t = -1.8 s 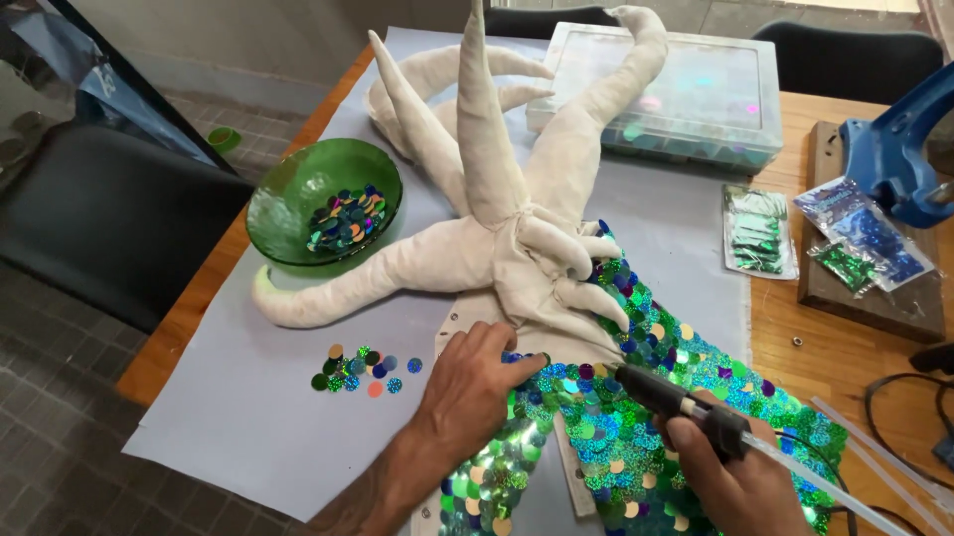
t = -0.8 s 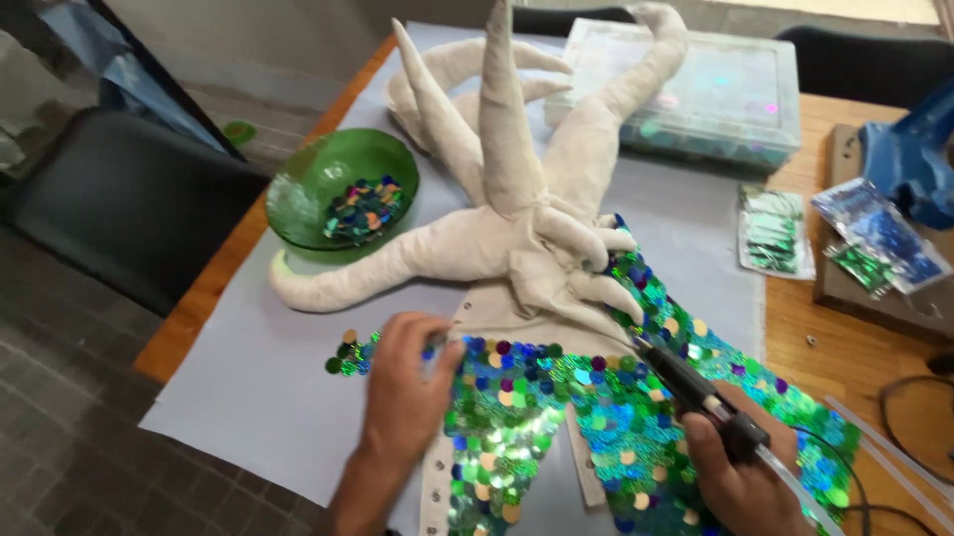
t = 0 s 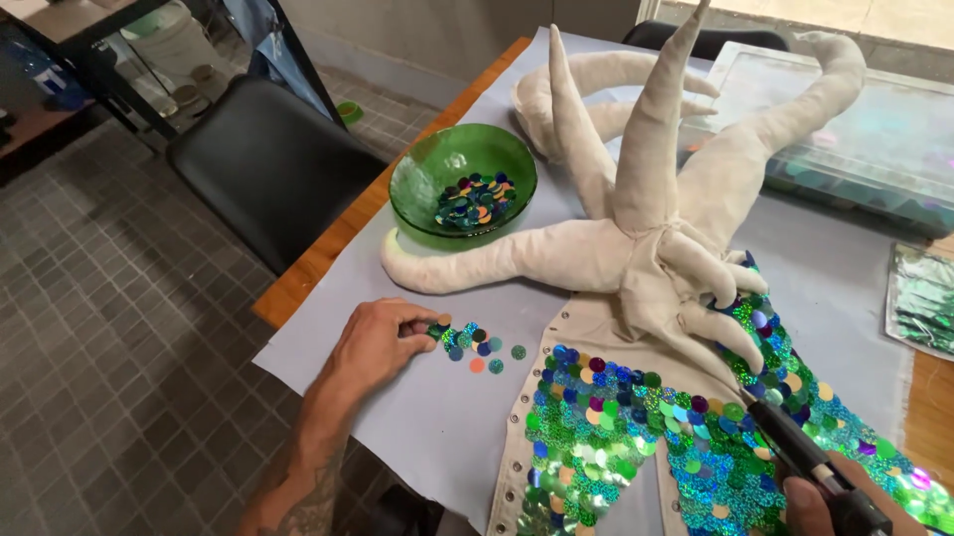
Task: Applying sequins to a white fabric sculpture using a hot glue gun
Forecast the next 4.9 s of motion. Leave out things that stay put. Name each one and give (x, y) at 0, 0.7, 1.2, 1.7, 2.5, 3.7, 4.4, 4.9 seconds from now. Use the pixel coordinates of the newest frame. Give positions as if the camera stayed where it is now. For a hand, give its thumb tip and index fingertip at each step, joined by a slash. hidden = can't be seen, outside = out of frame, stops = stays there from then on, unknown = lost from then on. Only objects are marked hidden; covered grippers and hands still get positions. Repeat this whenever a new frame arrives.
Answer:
black hot glue gun: (802, 456) (790, 441) (741, 387) (733, 394) (735, 388) (866, 432) (865, 448) (840, 452)
dark green sequin: (434, 332) (445, 306) (581, 341) (639, 370) (656, 382) (671, 375) hidden hidden
left hand: (434, 344)/(440, 315) (438, 313)/(441, 312) (576, 349)/(571, 341) (635, 365)/(629, 362) (656, 375)/(651, 380) (625, 380)/(670, 368) (611, 384)/(665, 362) (587, 399)/(665, 378)
right hand: (779, 468)/(780, 466) (774, 442)/(762, 481) (714, 390)/(754, 451) (707, 391)/(761, 444) (705, 388)/(761, 439) (855, 441)/(816, 478) (854, 451)/(818, 459) (827, 452)/(828, 448)

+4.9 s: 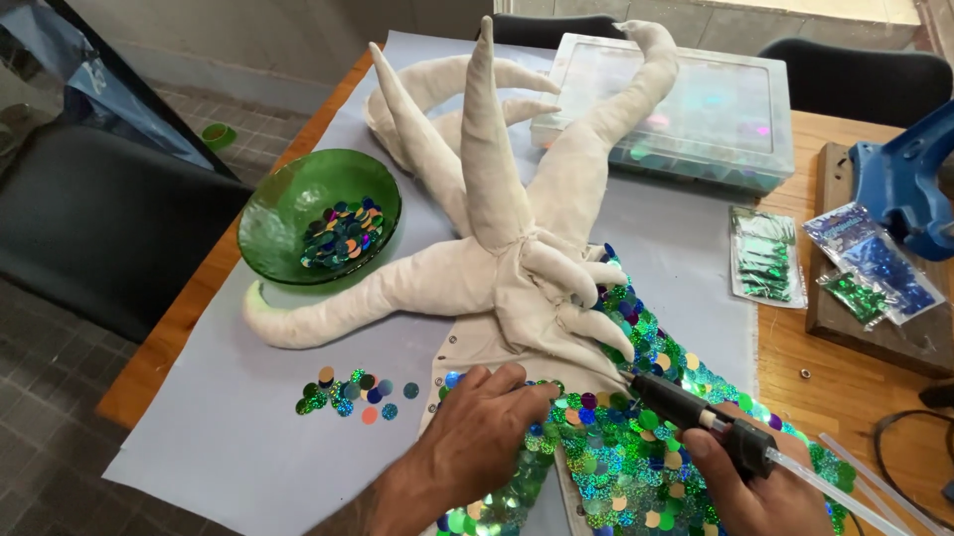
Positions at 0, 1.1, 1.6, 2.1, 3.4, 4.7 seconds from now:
black hot glue gun: (710, 421) (704, 433) (682, 421) (695, 420) (628, 403) (656, 406)
glittery green sequin: (304, 406) (304, 406) (304, 406) (295, 378) (554, 388) hidden
left hand: (485, 425)/(555, 386) (518, 517)/(528, 448) (310, 419)/(308, 385) (297, 391)/(301, 387) (551, 388)/(549, 367) (561, 384)/(563, 386)
right hand: (697, 429)/(703, 416) (684, 444)/(686, 431) (654, 431)/(656, 429) (676, 432)/(673, 435) (607, 412)/(670, 466) (636, 417)/(672, 473)

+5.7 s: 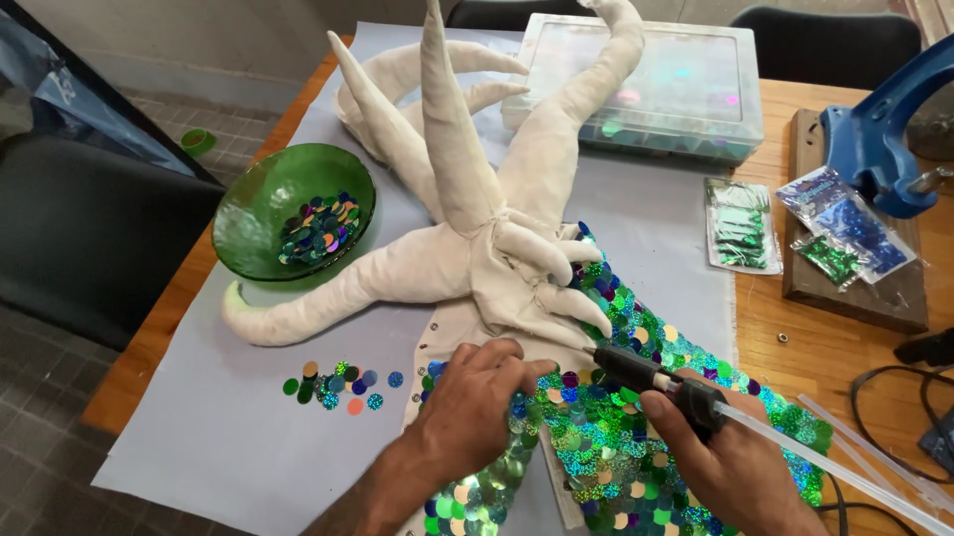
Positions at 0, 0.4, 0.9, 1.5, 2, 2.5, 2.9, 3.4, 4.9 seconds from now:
black hot glue gun: (665, 387) (684, 381) (668, 378) (623, 371) (617, 369) (614, 371) (635, 373) (658, 377) (676, 369)
teal green sequin: hidden hidden (331, 382) hidden hidden hidden hidden (582, 433) (597, 424)
left hand: (477, 406)/(549, 365) (330, 373)/(336, 361) (344, 386)/(338, 371) (521, 396)/(517, 397) (531, 386)/(534, 389) (534, 390)/(539, 390) (547, 398)/(547, 402) (565, 455)/(579, 445) (596, 425)/(589, 412)
right hand: (653, 396)/(650, 412) (668, 389)/(681, 384) (651, 388)/(670, 379) (602, 377)/(660, 426) (589, 372)/(656, 424) (587, 380)/(649, 434) (610, 381)/(655, 448) (595, 429)/(612, 389) (609, 417)/(620, 394)

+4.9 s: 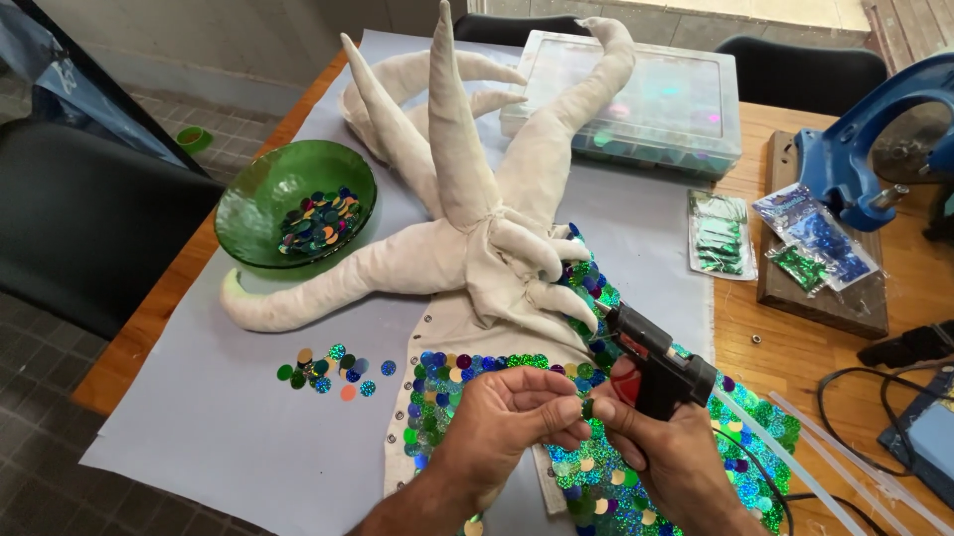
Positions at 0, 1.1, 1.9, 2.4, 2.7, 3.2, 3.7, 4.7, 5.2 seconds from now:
black hot glue gun: (657, 357) (665, 358) (640, 353) (641, 368) (657, 365) (664, 367) (683, 364) (703, 356) (685, 359)
round green sequin: (586, 408) (687, 337) stops
teal green sequin: (583, 406) hidden (570, 375) (575, 384) (544, 364) hidden hidden hidden hidden
left hand: (582, 404)/(576, 394) (508, 367)/(507, 345) (561, 380)/(564, 381) (574, 389)/(572, 380) (542, 358)/(542, 359) (542, 357)/(550, 356) (508, 353)/(548, 352) (397, 348)/(383, 350) (330, 399)/(336, 353)
right hand: (595, 401)/(606, 381) (649, 365)/(637, 417) (580, 384)/(596, 361) (583, 389)/(600, 365) (600, 376)/(616, 362) (608, 374)/(620, 365) (623, 369)/(635, 355) (640, 363)/(650, 365) (624, 359)/(626, 367)

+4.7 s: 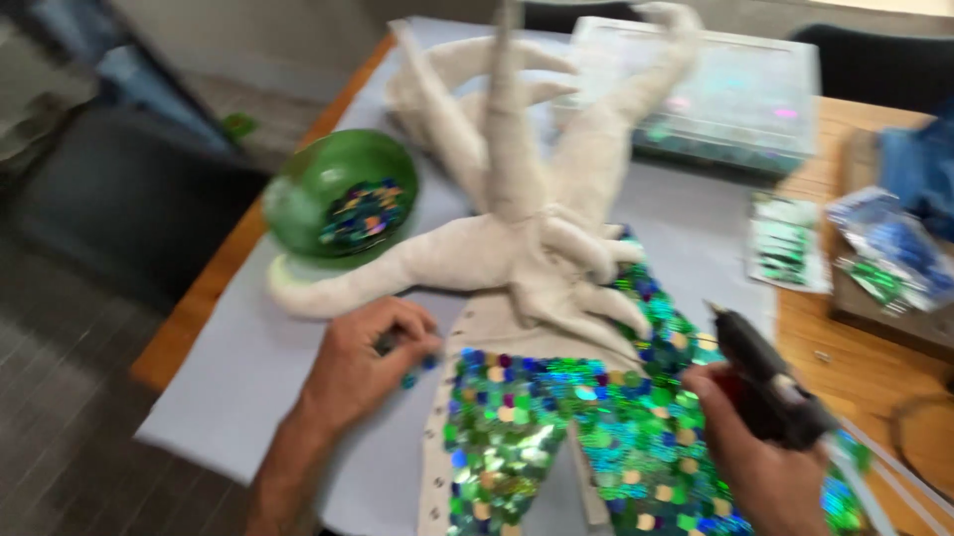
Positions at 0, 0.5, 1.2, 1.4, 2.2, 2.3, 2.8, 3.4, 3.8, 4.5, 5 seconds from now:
black hot glue gun: (768, 380) (746, 381) (693, 391) (674, 382) (664, 370) (668, 371) (703, 378) (779, 372) (774, 380) (791, 372) (805, 372)
left hand: (440, 349)/(426, 350) (369, 393)/(376, 347) (516, 380)/(518, 373) (591, 360)/(604, 346) (603, 363)/(614, 349) (599, 361)/(610, 349) (602, 358)/(604, 365) (588, 363)/(608, 362) (590, 378)/(610, 361) (559, 370)/(612, 368) (477, 333)/(487, 311)
right hand: (696, 381)/(706, 384) (677, 376)/(678, 384) (679, 390)/(691, 443) (662, 378)/(696, 442) (644, 366)/(691, 426) (650, 368)/(699, 428) (678, 377)/(727, 443) (789, 377)/(724, 384) (795, 390)/(720, 389) (814, 384)/(728, 378) (815, 370)/(773, 350)

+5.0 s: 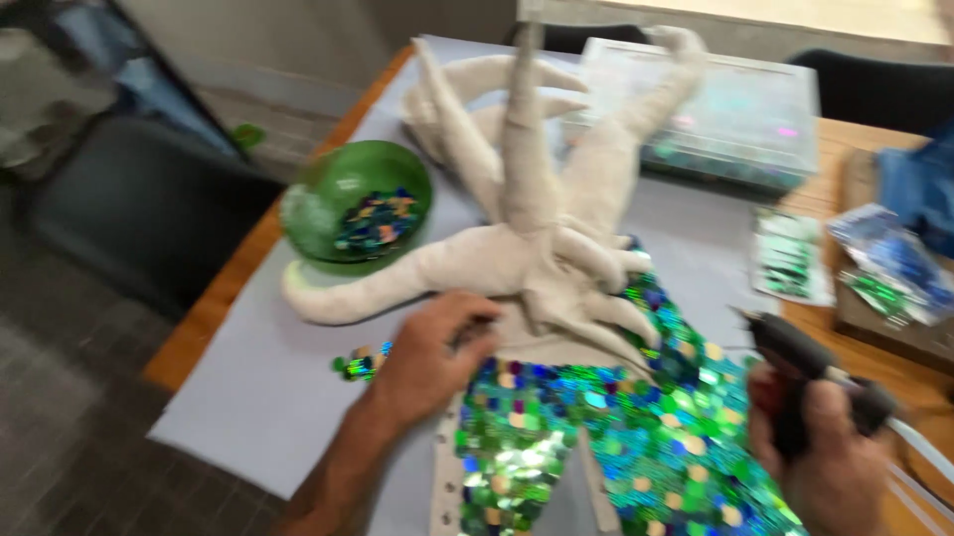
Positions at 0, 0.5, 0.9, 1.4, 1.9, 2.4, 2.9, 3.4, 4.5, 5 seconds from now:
black hot glue gun: (812, 380) (766, 348) (769, 361) (815, 392) (751, 351) (748, 369) (703, 388) (734, 405) (684, 376) (681, 377)
dark teal sequin: hidden hidden (362, 343) (350, 320) stops
left hand: (492, 336)/(502, 314) (365, 381)/(372, 350) (363, 345)/(367, 341) (339, 322)/(320, 320) (594, 381)/(600, 377) (586, 377)/(576, 386) (584, 403)/(579, 401) (590, 411)/(608, 408) (626, 355)/(625, 355) (610, 347)/(614, 356)
right hand: (822, 378)/(780, 359) (775, 375)/(735, 358) (765, 365)/(746, 357) (761, 394)/(753, 423) (716, 366)/(711, 368) (711, 375)/(715, 382) (670, 394)/(662, 387) (693, 416)/(695, 417) (659, 374)/(708, 424) (655, 372)/(709, 435)

